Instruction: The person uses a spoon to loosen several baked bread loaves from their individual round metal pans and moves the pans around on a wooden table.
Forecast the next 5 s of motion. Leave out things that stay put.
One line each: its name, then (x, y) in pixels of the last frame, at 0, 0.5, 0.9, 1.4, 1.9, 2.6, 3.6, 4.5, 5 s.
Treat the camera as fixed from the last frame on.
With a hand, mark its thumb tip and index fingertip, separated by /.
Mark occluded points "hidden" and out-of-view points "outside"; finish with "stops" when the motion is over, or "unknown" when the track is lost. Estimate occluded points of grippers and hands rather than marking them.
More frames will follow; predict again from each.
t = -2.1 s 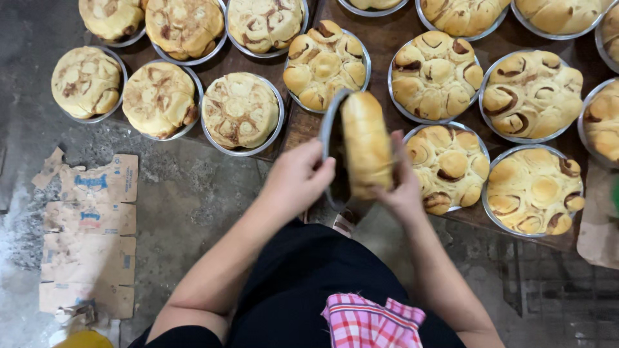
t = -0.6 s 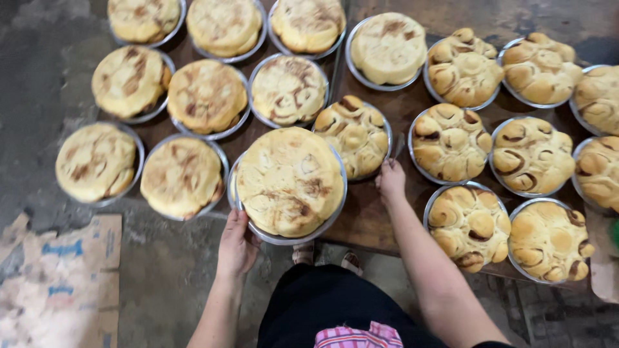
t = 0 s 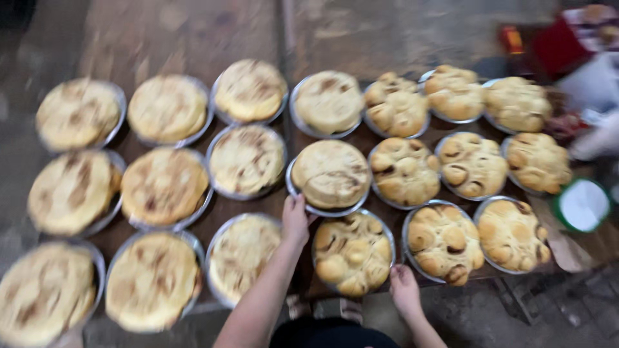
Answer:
metal spoon: hidden hidden hidden (333, 277) (334, 287) (338, 263) (342, 267) (352, 269) (348, 261)
bread loaf in round metal pan: (330, 177) (310, 196) stops
bread loaf in round metal pan: (353, 253) (368, 264) (353, 252) (331, 290) (330, 295) (339, 318) (362, 327) (375, 316) (379, 313)
left hand: (298, 196)/(304, 195) (309, 235)/(302, 220) (316, 278)/(319, 277) (310, 281)/(304, 282) (309, 278)/(303, 278) (324, 306)/(313, 300) (326, 298)/(320, 297) (333, 297)/(327, 297) (335, 293)/(327, 286)
right hand: (393, 265)/(388, 265) (396, 268)/(394, 267) (378, 253)/(377, 254) (356, 284)/(355, 279) (349, 295)/(351, 292) (352, 273)/(355, 271) (358, 281)/(361, 280) (366, 281)/(368, 278) (359, 275)/(360, 271)

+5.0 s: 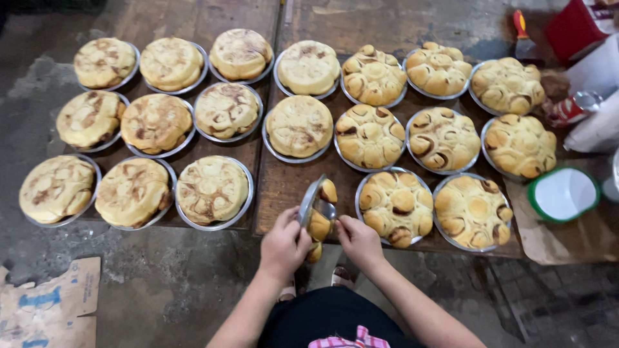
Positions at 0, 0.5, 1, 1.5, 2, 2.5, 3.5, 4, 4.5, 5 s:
metal spoon: (329, 212) (319, 205) (323, 200) (317, 209) (343, 182) (311, 193) (312, 200) (319, 201) (307, 197) (309, 194)
bread loaf in round metal pan: (318, 217) (311, 213) (312, 217) (308, 216) (321, 210) (310, 211) (303, 216) stops
left hand: (306, 228)/(301, 222) (301, 219)/(297, 216) (299, 228)/(293, 229) (301, 224)/(294, 218) (310, 231)/(300, 236) (304, 223)/(295, 215) (290, 231)/(285, 232) (288, 232)/(283, 231) (292, 208)/(283, 205) (290, 216)/(288, 222)
right hand: (337, 225)/(339, 223) (331, 219)/(334, 219) (333, 214)/(336, 216) (328, 220)/(331, 220) (324, 215)/(338, 189) (310, 223)/(319, 189) (323, 210)/(320, 198) (329, 207)/(325, 193) (319, 208)/(314, 194) (322, 204)/(316, 190)

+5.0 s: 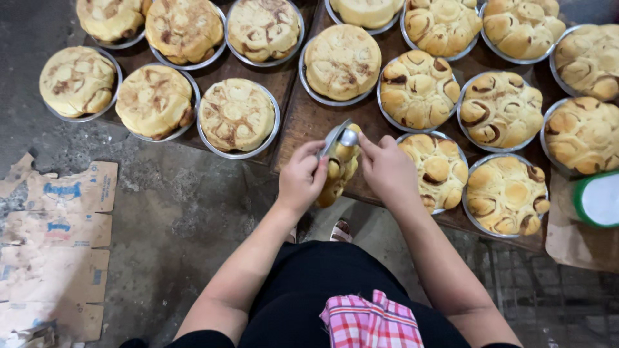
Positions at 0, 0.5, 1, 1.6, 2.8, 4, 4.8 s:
metal spoon: (351, 138) (331, 148) (348, 132) (344, 144) (342, 128) (393, 209) (363, 204)
bread loaf in round metal pan: (337, 162) (323, 170) (326, 165) (329, 164) (284, 165) (296, 144) (296, 144)
bread loaf in round metal pan: (431, 172) (431, 172) (431, 172) (431, 172) (431, 172) (403, 185) (353, 171)
left hand: (326, 159)/(322, 164) (319, 156)/(310, 157) (317, 159)/(313, 164) (314, 160)/(311, 163) (257, 169)/(266, 168) (369, 202)/(367, 198) (339, 178)/(334, 175)
right hand: (363, 153)/(359, 135) (344, 161)/(338, 145) (360, 147)/(357, 131) (360, 155)/(354, 140) (336, 149)/(335, 139) (405, 226)/(411, 226) (377, 214)/(385, 216)

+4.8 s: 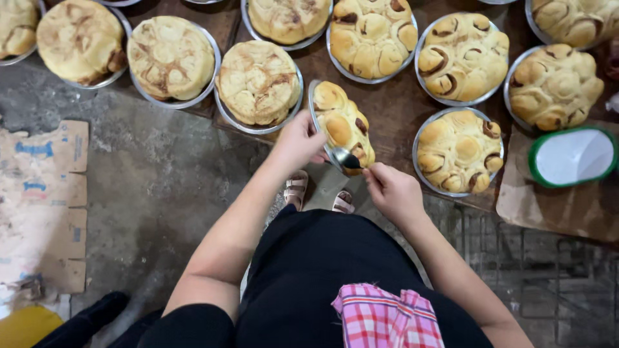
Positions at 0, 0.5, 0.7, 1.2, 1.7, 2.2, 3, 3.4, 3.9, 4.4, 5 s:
metal spoon: (350, 160) (367, 147) (374, 153) (384, 142) (377, 147) (377, 141) (365, 165) (363, 152) (360, 161) (362, 164) (380, 175)
bread loaf in round metal pan: (340, 127) (358, 120) (369, 130) (379, 130) (372, 130) (374, 117) (359, 125) (359, 111) (356, 120) (356, 124) (358, 135)
left hand: (325, 133)/(320, 130) (350, 136)/(341, 134) (358, 128)/(349, 127) (365, 123)/(356, 122) (361, 125)/(357, 129) (364, 136)/(356, 132) (350, 115)/(343, 115) (357, 144)/(346, 136) (343, 131)/(338, 126) (338, 135)/(335, 124) (334, 130)/(332, 125)
right hand: (364, 170)/(372, 173) (378, 163)/(383, 166) (386, 168)/(391, 171) (393, 159)/(396, 160) (386, 167)/(388, 165) (385, 161)/(389, 162) (376, 171)/(381, 173) (372, 164)/(379, 168) (373, 173)/(378, 175) (375, 170)/(381, 170) (375, 180)/(391, 148)

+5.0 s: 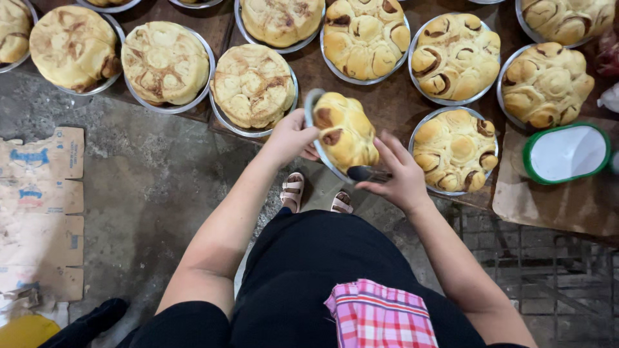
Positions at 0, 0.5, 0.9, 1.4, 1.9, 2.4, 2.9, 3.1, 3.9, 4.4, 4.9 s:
metal spoon: (366, 174) (379, 154) (389, 141) (398, 127) (410, 150) (461, 257) (518, 262) (493, 222) (536, 230) (549, 218) (566, 201)
bread loaf in round metal pan: (343, 134) (429, 114) (343, 127) (330, 134) (346, 142) stops
bread loaf in round metal pan: (455, 150) (455, 150) (455, 150) (455, 150) (455, 150) (455, 150) (506, 201) (493, 182) (512, 176) stops
bread loaf in round metal pan: (456, 58) (456, 58) (456, 58) (456, 58) (456, 58) (456, 58) (456, 58) (456, 58) (456, 58) (456, 58) (467, 95)
left hand: (318, 130)/(318, 125) (297, 131)/(299, 119) (300, 151)/(300, 148) (295, 157)/(297, 156) (300, 173)/(300, 173) (386, 195)/(385, 193) (427, 200)/(427, 198) (424, 181)/(421, 180) (436, 177)/(433, 173) (423, 119)/(429, 120) (456, 107)/(453, 101)
right hand: (361, 180)/(376, 147) (473, 143)/(451, 115) (402, 135)/(388, 130) (382, 142)/(380, 138) (401, 165)/(402, 173) (440, 273)/(442, 264) (502, 277)/(500, 269) (487, 241)/(486, 231) (520, 237)/(509, 233) (600, 247)/(593, 244) (592, 224)/(582, 214)

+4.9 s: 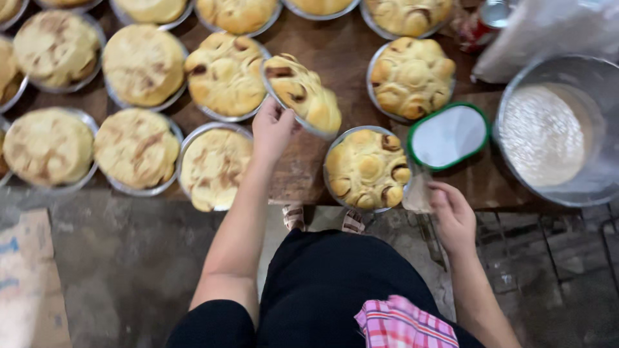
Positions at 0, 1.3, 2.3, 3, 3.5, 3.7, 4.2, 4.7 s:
metal spoon: (424, 176) (301, 129) (297, 139) (300, 148) (293, 129) (298, 145) (298, 132) (294, 145)
bread loaf in round metal pan: (301, 95) (295, 134) (296, 142) (295, 139) (293, 130) stops
left hand: (290, 108)/(290, 102) (295, 148)/(281, 147) (287, 122)/(288, 127) (285, 135)/(281, 137) (283, 138)/(274, 141) (282, 133)/(276, 137) (289, 132)/(276, 123) (272, 113)/(270, 109)
right hand: (447, 194)/(441, 185) (318, 143)/(320, 137) (317, 147)/(318, 142) (322, 157)/(322, 153) (312, 142)/(312, 138) (317, 156)/(317, 150) (313, 142)/(312, 137) (310, 153)/(310, 149)

